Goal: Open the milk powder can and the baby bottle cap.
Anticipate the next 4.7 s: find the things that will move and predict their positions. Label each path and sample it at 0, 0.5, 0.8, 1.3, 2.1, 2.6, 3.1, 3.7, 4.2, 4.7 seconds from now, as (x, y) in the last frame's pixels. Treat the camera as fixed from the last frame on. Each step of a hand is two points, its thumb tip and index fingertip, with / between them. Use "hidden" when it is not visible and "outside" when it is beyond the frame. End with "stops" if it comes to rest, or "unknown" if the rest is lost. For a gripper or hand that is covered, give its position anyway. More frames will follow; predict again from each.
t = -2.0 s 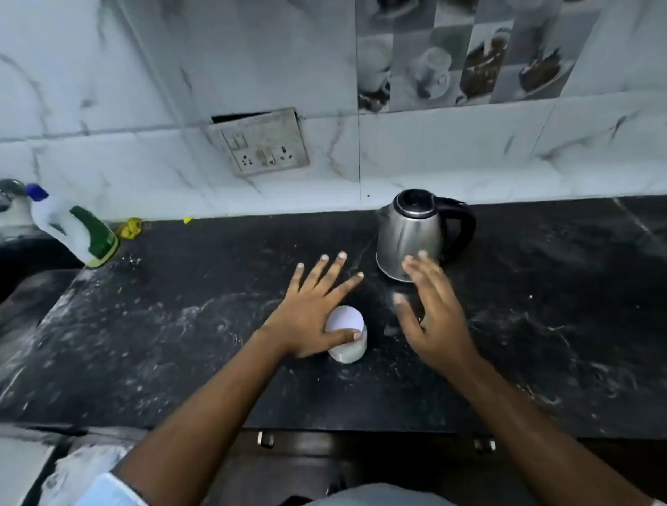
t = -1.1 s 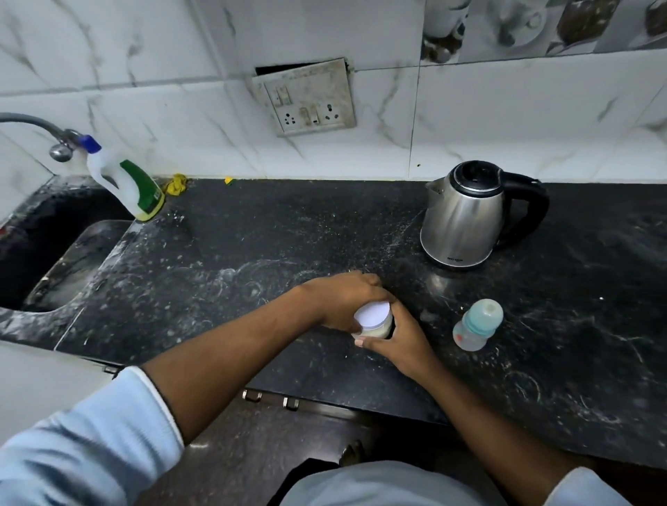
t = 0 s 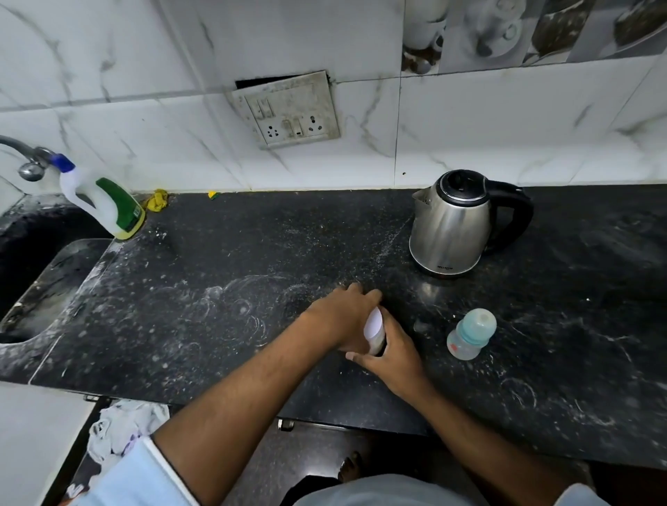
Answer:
lavender round jar lid: (368, 322) (325, 298) (308, 333) stops
small jar of milk powder: (373, 336) (361, 329) stops
clear dome bottle cap: (479, 322) (479, 322) (479, 322) (479, 322) (479, 322) (470, 326) (472, 325) (506, 297) (527, 332) (522, 330)
left hand: (362, 346)/(371, 305) (338, 313)/(323, 270) (323, 357)/(295, 292) (323, 363)/(290, 295) (495, 358)/(456, 306) (479, 351)/(463, 345) (478, 354)/(465, 339) (480, 356)/(460, 339) stops
right hand: (346, 357)/(369, 307) (346, 358)/(370, 308) (347, 359)/(371, 308) (346, 360)/(373, 306) (494, 309)/(485, 298) (464, 333)/(466, 312) (471, 339)/(468, 315) (506, 313)/(490, 278) (526, 354)/(533, 347) (518, 356)/(525, 336)

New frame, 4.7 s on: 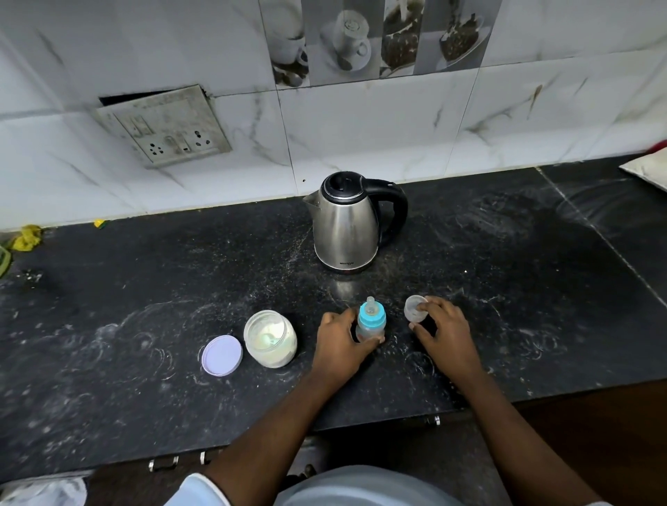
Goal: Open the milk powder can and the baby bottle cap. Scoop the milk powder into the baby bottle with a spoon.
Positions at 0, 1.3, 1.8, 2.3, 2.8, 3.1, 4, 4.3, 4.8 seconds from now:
clear baby bottle body: (370, 330) (365, 330) (367, 328) (370, 323) (370, 324) (369, 324) (357, 326) (351, 326) (351, 326)
teal bottle ring with nipple: (371, 313) (366, 313) (372, 304) (423, 327) (421, 340) stops
left hand: (381, 338)/(360, 328) (382, 337)/(364, 329) (382, 337)/(366, 322) (381, 337)/(363, 315) (381, 338)/(362, 321) (381, 339)/(362, 322) (266, 353)/(267, 351) (245, 364)/(228, 330) (287, 358)/(256, 319)
right hand: (415, 332)/(418, 312) (359, 325)/(363, 303) (369, 316)/(357, 294) (417, 344)/(419, 316) (420, 361)/(414, 330) (421, 358)/(413, 324) (301, 306)/(288, 302) (270, 324)/(268, 335) (279, 326)/(275, 317)

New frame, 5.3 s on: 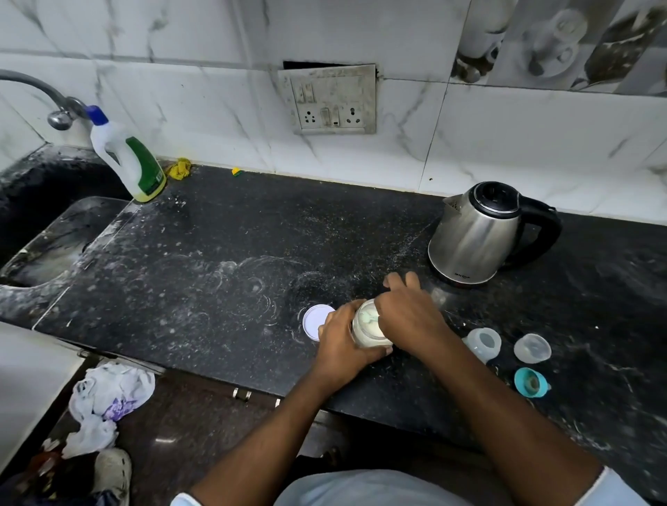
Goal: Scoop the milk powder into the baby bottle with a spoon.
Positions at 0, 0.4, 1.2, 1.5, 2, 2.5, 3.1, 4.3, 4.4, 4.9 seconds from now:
small jar of milk powder: (370, 324) (369, 324) (374, 323) (374, 323) (372, 322) (377, 319) (380, 320) stops
pale green measuring scoop: hidden hidden (375, 325) (375, 322) (377, 318) (378, 314) (435, 304) (516, 338) stops
left hand: (392, 350)/(366, 304) (391, 349)/(367, 304) (391, 348)/(369, 303) (395, 349)/(374, 301) (395, 348)/(373, 300) (392, 345)/(375, 299) (405, 340)/(370, 285) (493, 364)/(483, 333) stops
right hand: (389, 312)/(382, 309) (380, 326)/(375, 314) (384, 323)/(381, 325) (381, 311)/(378, 316) (377, 319)/(383, 326) (389, 312)/(390, 314) (453, 308)/(451, 310) (534, 351)/(530, 345) stops

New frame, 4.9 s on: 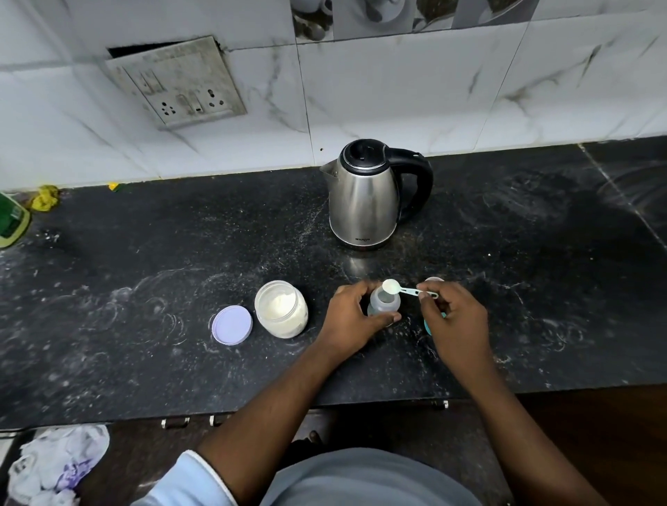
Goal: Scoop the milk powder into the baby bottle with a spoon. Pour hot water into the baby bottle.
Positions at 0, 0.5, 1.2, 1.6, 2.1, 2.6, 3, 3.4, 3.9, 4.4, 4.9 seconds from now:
pale green measuring scoop: (404, 290) (399, 291) (399, 296) (398, 294) (399, 280) (306, 258) (276, 300) (280, 305) (285, 311) stops
left hand: (396, 317)/(383, 288) (396, 316)/(383, 291) (395, 316)/(381, 290) (395, 316)/(381, 289) (399, 321)/(382, 291) (305, 311)/(272, 277) (298, 327)/(239, 261) (293, 325)/(242, 267) (302, 321)/(249, 253) (397, 315)/(368, 258) (405, 327)/(378, 279)
right hand: (426, 297)/(420, 288) (426, 300)/(420, 291) (426, 305)/(420, 297) (425, 302)/(420, 294) (419, 292)/(418, 284) (337, 256)/(328, 250) (284, 285)/(275, 281) (278, 287)/(272, 286) (407, 241)/(399, 235) (434, 157)/(425, 160) (423, 151)/(406, 162)

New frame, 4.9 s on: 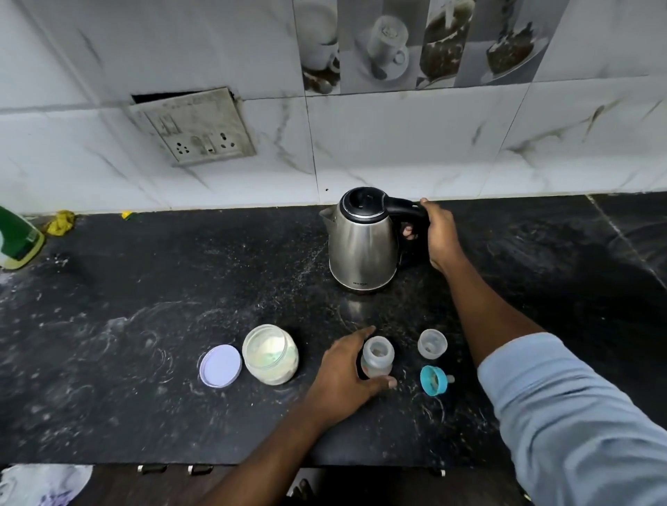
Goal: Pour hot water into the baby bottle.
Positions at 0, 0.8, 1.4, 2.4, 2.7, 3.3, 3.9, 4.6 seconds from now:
clear baby bottle body: (377, 357) (376, 356) (361, 320) stops
steel electric kettle with black handle: (364, 240) (415, 229) (481, 260) (467, 262) (464, 266) (464, 261) stops
left hand: (397, 384)/(373, 328) (391, 374)/(380, 346) (382, 340)/(363, 298) (385, 342)/(368, 293) (385, 346)/(367, 295) stops
right hand: (423, 200)/(406, 211) (494, 173)/(487, 191) (556, 131)/(561, 178) (501, 109)/(520, 157) (489, 112)/(509, 163) (482, 111)/(506, 159) (480, 107)/(507, 160) (468, 116)/(506, 166)

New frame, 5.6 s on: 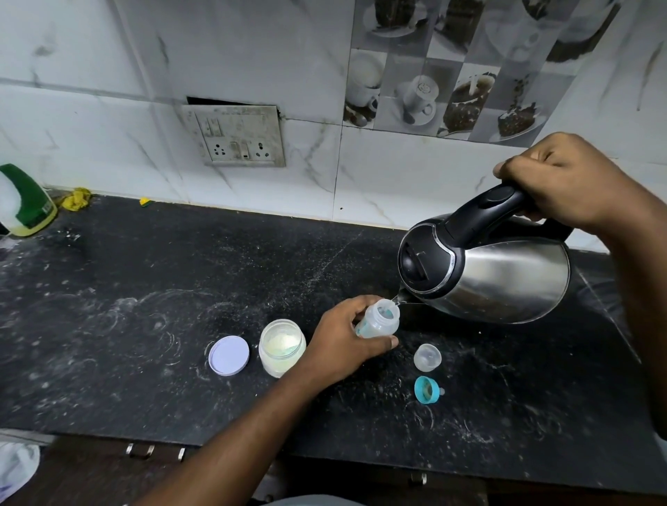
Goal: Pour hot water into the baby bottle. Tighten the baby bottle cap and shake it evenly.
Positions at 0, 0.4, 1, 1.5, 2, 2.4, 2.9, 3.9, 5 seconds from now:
clear baby bottle body: (377, 320) (378, 321) (380, 323) (382, 322) (382, 324) (377, 337) (374, 352) stops
steel electric kettle with black handle: (485, 268) (483, 272) (487, 275) (484, 277) (466, 271) (419, 246) (377, 259) stops
left hand: (397, 339)/(383, 301) (398, 340)/(385, 304) (401, 342)/(386, 305) (402, 340)/(389, 304) (403, 340)/(390, 305) (396, 353)/(383, 316) (390, 369)/(377, 334) (389, 376)/(380, 340) (388, 375)/(382, 343)
right hand: (497, 165)/(519, 200) (493, 171)/(530, 201) (494, 177)/(530, 208) (498, 181)/(528, 214) (512, 184)/(520, 220) (498, 221)/(488, 227) (437, 243)/(427, 247) (448, 345)/(445, 337) (424, 405)/(431, 374)

